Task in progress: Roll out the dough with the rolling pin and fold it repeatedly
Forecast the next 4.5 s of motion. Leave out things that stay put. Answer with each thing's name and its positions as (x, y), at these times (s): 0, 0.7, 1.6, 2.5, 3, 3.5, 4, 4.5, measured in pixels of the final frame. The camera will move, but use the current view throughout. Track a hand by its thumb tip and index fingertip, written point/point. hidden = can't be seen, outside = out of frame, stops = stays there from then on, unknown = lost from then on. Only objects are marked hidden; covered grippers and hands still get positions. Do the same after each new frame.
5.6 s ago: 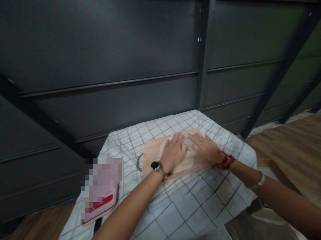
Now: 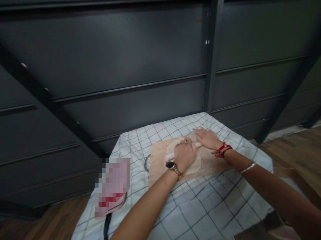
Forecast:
wooden rolling pin: (189, 149) (188, 159) (175, 166) (172, 170) (176, 163) (173, 166) (166, 169) (183, 165)
left hand: (193, 145)/(190, 143) (172, 163)/(171, 153) (169, 150)/(174, 142) (166, 154)/(171, 145) (171, 151)/(176, 140) (169, 153)/(172, 142) (160, 157)/(162, 150) (172, 152)/(175, 141)

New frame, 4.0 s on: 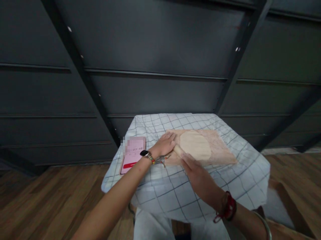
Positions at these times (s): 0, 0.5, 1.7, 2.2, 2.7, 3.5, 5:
wooden rolling pin: (180, 151) (195, 152) (195, 150) (198, 153) (203, 157) (200, 146) (207, 154)
left hand: (174, 141)/(176, 136) (186, 139)/(189, 132) (188, 138)/(190, 135) (193, 144)/(192, 137) (196, 151)/(197, 144) (193, 140)/(192, 136) (202, 155)/(196, 153)
right hand: (193, 172)/(179, 161) (218, 157)/(200, 149) (203, 142)/(198, 137) (209, 148)/(202, 142) (213, 156)/(212, 157) (210, 145)/(208, 143) (218, 155)/(215, 153)

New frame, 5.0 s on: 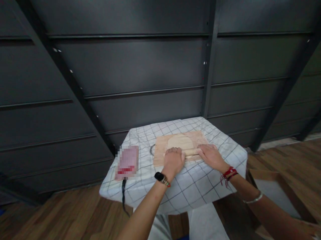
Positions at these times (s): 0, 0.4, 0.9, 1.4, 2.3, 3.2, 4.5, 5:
wooden rolling pin: (190, 152) (190, 155) (176, 141) (172, 142) (172, 141) (176, 143) (180, 148) (180, 149)
left hand: (184, 153)/(181, 153) (185, 162)/(182, 150) (168, 140)/(167, 138) (163, 134)/(163, 131) (165, 133)/(165, 134) (170, 142)/(171, 144) (173, 150)/(176, 146) (174, 150)/(176, 147)
right hand: (199, 151)/(198, 150) (201, 156)/(199, 152) (185, 140)/(183, 138) (175, 137)/(174, 135) (177, 135)/(173, 136) (180, 140)/(180, 141) (187, 150)/(185, 147) (187, 151)/(185, 147)

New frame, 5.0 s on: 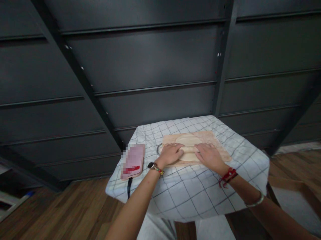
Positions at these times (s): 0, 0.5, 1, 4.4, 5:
wooden rolling pin: (189, 150) (189, 149) (185, 142) (178, 156) (175, 155)
left hand: (182, 151)/(185, 148) (181, 149)/(184, 147) (176, 132)/(176, 134) unknown
right hand: (197, 152)/(195, 148) (197, 152)/(194, 148) (190, 135)/(191, 135) (184, 164)/(180, 152) (185, 167)/(173, 162)

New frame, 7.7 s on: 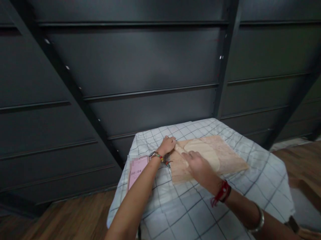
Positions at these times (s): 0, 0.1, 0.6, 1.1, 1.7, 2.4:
wooden rolling pin: (182, 151) (185, 149) (196, 144) (195, 141) (194, 141) (199, 147)
left hand: (174, 140)/(176, 144) (173, 138)/(175, 142) (189, 140)/(188, 139) (185, 133)/(186, 131) (186, 135)/(186, 135) (193, 148)/(191, 144)
right hand: (191, 163)/(183, 156) (197, 159)/(186, 151) (205, 146)/(198, 141) (198, 135)/(195, 133) (201, 137)/(197, 137) (208, 150)/(204, 145)

